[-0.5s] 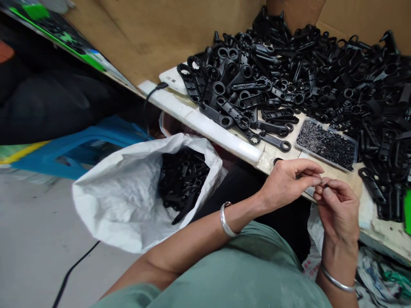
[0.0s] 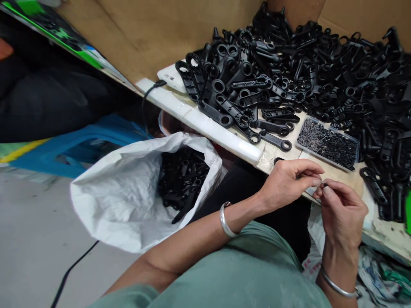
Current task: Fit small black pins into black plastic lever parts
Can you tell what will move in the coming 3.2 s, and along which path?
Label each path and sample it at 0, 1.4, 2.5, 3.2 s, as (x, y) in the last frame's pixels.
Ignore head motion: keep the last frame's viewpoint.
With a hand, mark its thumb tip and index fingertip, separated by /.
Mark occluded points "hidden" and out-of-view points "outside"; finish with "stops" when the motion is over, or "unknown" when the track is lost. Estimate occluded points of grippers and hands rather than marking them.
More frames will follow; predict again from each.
black plastic lever with ring end: (279, 161) (279, 161) (298, 170) (296, 175)
small black pin: (322, 182) (321, 180) (318, 185) (312, 182)
left hand: (318, 181)/(324, 175) (319, 181)/(324, 179) (295, 172)/(297, 170) (293, 178)/(299, 170)
right hand: (322, 187)/(329, 184) (321, 185)/(323, 181) (320, 187)/(318, 189) (315, 185)/(313, 187)

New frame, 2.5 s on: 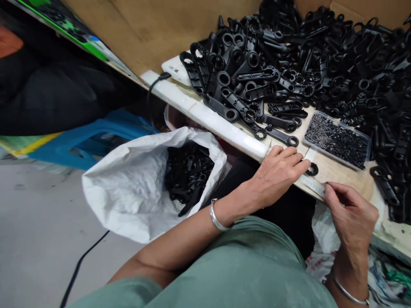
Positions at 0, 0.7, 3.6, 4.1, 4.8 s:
black plastic lever with ring end: (307, 168) (304, 173) hidden (308, 176) (315, 177)

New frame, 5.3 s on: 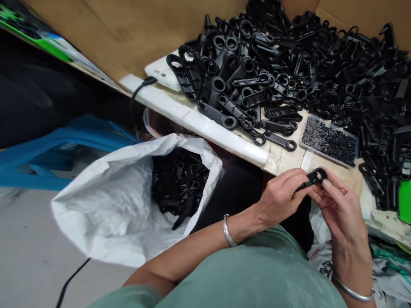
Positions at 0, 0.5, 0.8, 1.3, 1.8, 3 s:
black plastic lever with ring end: (311, 179) (323, 188) (396, 188) (387, 191) hidden hidden
black plastic lever with ring end: (281, 141) (281, 141) (283, 143) (284, 148) (315, 159) hidden
left hand: (311, 187)/(311, 185) (326, 212)/(322, 194) (283, 148)/(292, 146) (282, 140)/(281, 150) (305, 156)/(313, 158) (234, 183)/(243, 185)
right hand: (322, 179)/(321, 169) (337, 184)/(332, 170) (402, 185)/(399, 170) (402, 181)/(403, 172) unknown

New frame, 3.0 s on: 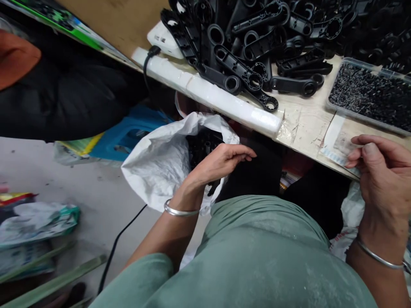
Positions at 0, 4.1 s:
left hand: (246, 156)/(257, 159) (276, 163)/(279, 164)
right hand: (362, 142)/(362, 136) (296, 184)/(296, 180)

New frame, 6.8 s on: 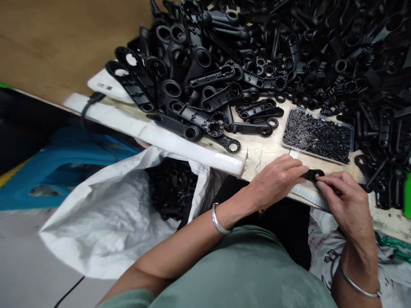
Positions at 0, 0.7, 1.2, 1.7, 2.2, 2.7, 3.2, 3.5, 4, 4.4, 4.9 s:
small black pin: hidden hidden hidden hidden hidden hidden (332, 141) (332, 137) (338, 158) (332, 168) (327, 171)
left hand: (306, 179)/(308, 173) (306, 178)/(304, 178) (295, 141)/(293, 149) (305, 130)/(303, 142) (316, 131)/(313, 142) (310, 135)/(313, 141) (321, 136)/(323, 145) (325, 141)/(329, 143) (332, 157)/(331, 152) (338, 175)/(331, 165) (334, 179)/(328, 169)
right hand: (320, 182)/(314, 180) (339, 171)/(332, 168) (321, 140)/(318, 140) (321, 141)/(319, 143) (323, 141)/(317, 141) (324, 141)/(322, 144) (333, 141)/(333, 138) (331, 141)/(332, 138) (339, 161)/(341, 154) (332, 173)/(339, 164) (325, 172)/(330, 168)

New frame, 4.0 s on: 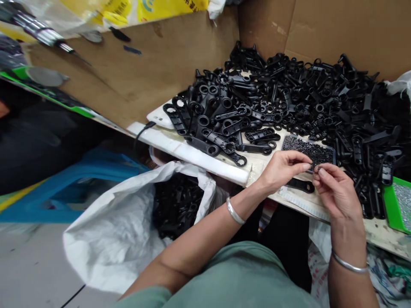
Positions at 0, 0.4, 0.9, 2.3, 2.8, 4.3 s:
black plastic lever with ring end: (299, 184) (299, 184) hidden (301, 190) (301, 190) (307, 189)
small black pin: (318, 169) (313, 175) (311, 178) (309, 193) hidden hidden
left hand: (313, 167)/(312, 164) (316, 179)/(312, 173) (314, 182)/(311, 177) (296, 192)/(301, 185) (297, 192)/(302, 187) (302, 195)/(305, 190)
right hand: (318, 170)/(320, 166) (313, 179)/(319, 173) (310, 180)/(314, 177) (313, 194)/(309, 196) (307, 193)/(306, 196) (311, 196)/(320, 183)

